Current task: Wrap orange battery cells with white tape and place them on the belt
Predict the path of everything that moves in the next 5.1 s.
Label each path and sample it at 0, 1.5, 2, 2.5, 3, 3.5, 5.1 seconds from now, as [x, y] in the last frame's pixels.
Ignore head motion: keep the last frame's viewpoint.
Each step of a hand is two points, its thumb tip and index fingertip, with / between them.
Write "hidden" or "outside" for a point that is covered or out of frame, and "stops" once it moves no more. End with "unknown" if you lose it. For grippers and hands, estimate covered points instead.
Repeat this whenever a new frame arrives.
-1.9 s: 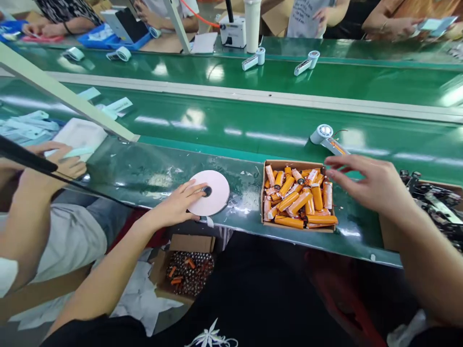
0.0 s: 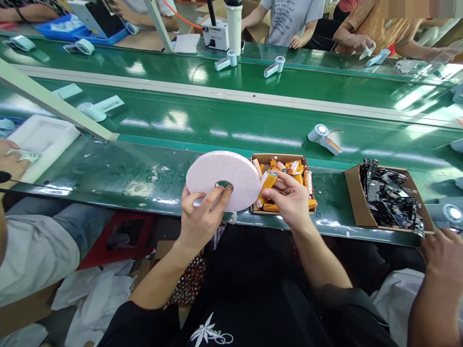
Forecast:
white tape roll: [223, 183] [207, 187] [207, 185] [207, 185] [207, 185] [207, 185] [215, 186]
orange battery cell: [268, 182] hidden hidden [330, 178] [346, 147] [282, 126] [299, 137]
light blue handheld fan housing: [100, 108] [100, 108] [121, 102] [225, 106] [267, 127] [270, 131] [289, 134]
left hand: [223, 203]/[232, 187] [204, 188]/[205, 192] [140, 112]/[125, 105] [216, 118]/[220, 113] [255, 137]/[257, 138] [268, 126]/[267, 128] [206, 206]/[213, 195]

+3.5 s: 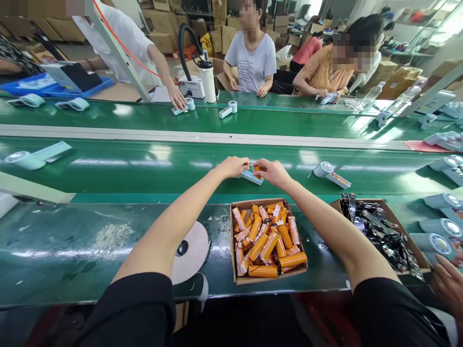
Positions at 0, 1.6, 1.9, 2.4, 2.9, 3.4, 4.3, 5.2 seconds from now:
white tape roll: [183, 249] [185, 262] [146, 269] [207, 253] [197, 259] [195, 259] [212, 255] [215, 247]
orange battery cell: [259, 170] [268, 220] stops
orange battery cell: hidden hidden hidden hidden [249, 240] [242, 258] [259, 244] [266, 241]
light blue handheld fan housing: [248, 174] [257, 216] stops
left hand: [247, 168]/[247, 168] [176, 289]/[180, 284] [174, 290]/[142, 266] [197, 286]/[204, 263] [191, 288]/[199, 270] [191, 286]/[206, 271] [212, 281]/[227, 269] [213, 274]/[229, 264]
right hand: [254, 174]/[253, 167] outside [209, 321]/[216, 305] [245, 219]/[241, 207] [248, 246]/[242, 219] [242, 269]/[235, 241] [258, 255]/[255, 225] [268, 243]/[272, 211]

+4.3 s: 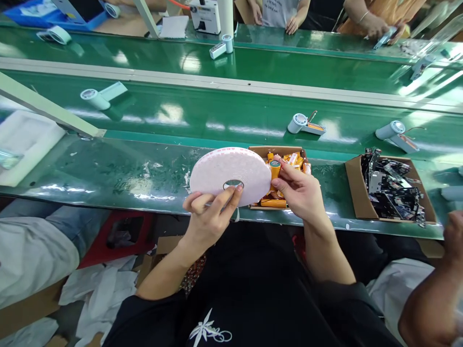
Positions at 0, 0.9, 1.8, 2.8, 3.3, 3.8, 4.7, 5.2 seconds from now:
white tape roll: [231, 178] [234, 169] [231, 179] [185, 178] stops
orange battery cell: [274, 173] [283, 169] [279, 187] [340, 154] [327, 171] [266, 101] [257, 126] [268, 127]
light blue handheld fan housing: [103, 95] [103, 95] [103, 95] [103, 95] [122, 84] [178, 99] [248, 118] [259, 123]
left hand: [230, 200]/[244, 189] [231, 193]/[248, 180] [228, 202]/[241, 189] [199, 202]/[190, 181] [148, 96]/[141, 97] unknown
right hand: [273, 180]/[272, 159] [285, 168]/[291, 144] [276, 189]/[280, 179] [353, 155]/[368, 136] [334, 167]/[328, 160] [276, 104]/[283, 94] [253, 129]/[254, 128] [304, 170]/[307, 183]

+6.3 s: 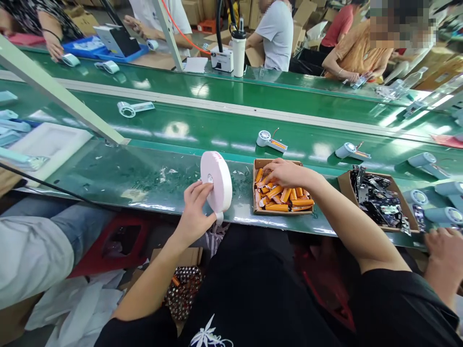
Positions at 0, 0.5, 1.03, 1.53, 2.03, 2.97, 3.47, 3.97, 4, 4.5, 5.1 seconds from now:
white tape roll: [216, 181] [229, 184] [238, 187] [246, 190] [241, 185] [202, 188] stops
orange battery cell: hidden hidden [285, 154] [287, 172] [282, 185] [326, 167] [294, 136] [268, 111] [266, 114] [256, 134] [265, 138]
light blue handheld fan housing: [135, 108] [135, 108] [135, 108] [135, 108] [135, 108] [135, 108] [160, 103] [247, 134] [248, 134] [252, 137] [258, 135]
left hand: [216, 207]/[214, 185] [224, 209]/[228, 189] [227, 211]/[237, 191] [231, 211]/[246, 194] [228, 206]/[248, 189] [189, 164]/[189, 158] [163, 111]/[159, 108] [242, 142]/[243, 143] [242, 142]/[243, 143] [251, 130]/[251, 133] [225, 175]/[227, 168]
right hand: [277, 182]/[264, 185] [274, 179]/[266, 182] [280, 164]/[276, 160] [288, 190]/[289, 188] [279, 195]/[277, 176] [328, 175]/[345, 166] unknown

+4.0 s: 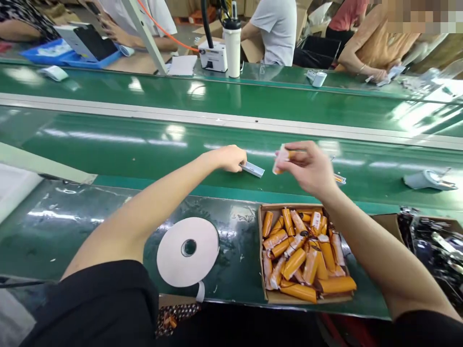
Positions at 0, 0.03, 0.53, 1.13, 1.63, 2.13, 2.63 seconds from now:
white tape roll: [188, 251] [188, 251] [188, 251] [188, 251] [205, 275] [213, 265] [221, 255]
orange battery cell: [282, 158] [278, 158] [261, 164] [278, 194] stops
light blue handheld fan housing: [247, 167] [249, 167] [255, 167] [266, 189] stops
left hand: [242, 169]/[243, 169] [243, 170]/[244, 170] [254, 153]/[253, 155] [219, 237]/[222, 220] [209, 298]/[204, 288] unknown
right hand: [281, 165]/[287, 150] [275, 164]/[280, 149] [259, 170]/[255, 162] [318, 216]/[306, 205] outside [306, 236]/[289, 230] [336, 232]/[327, 215]

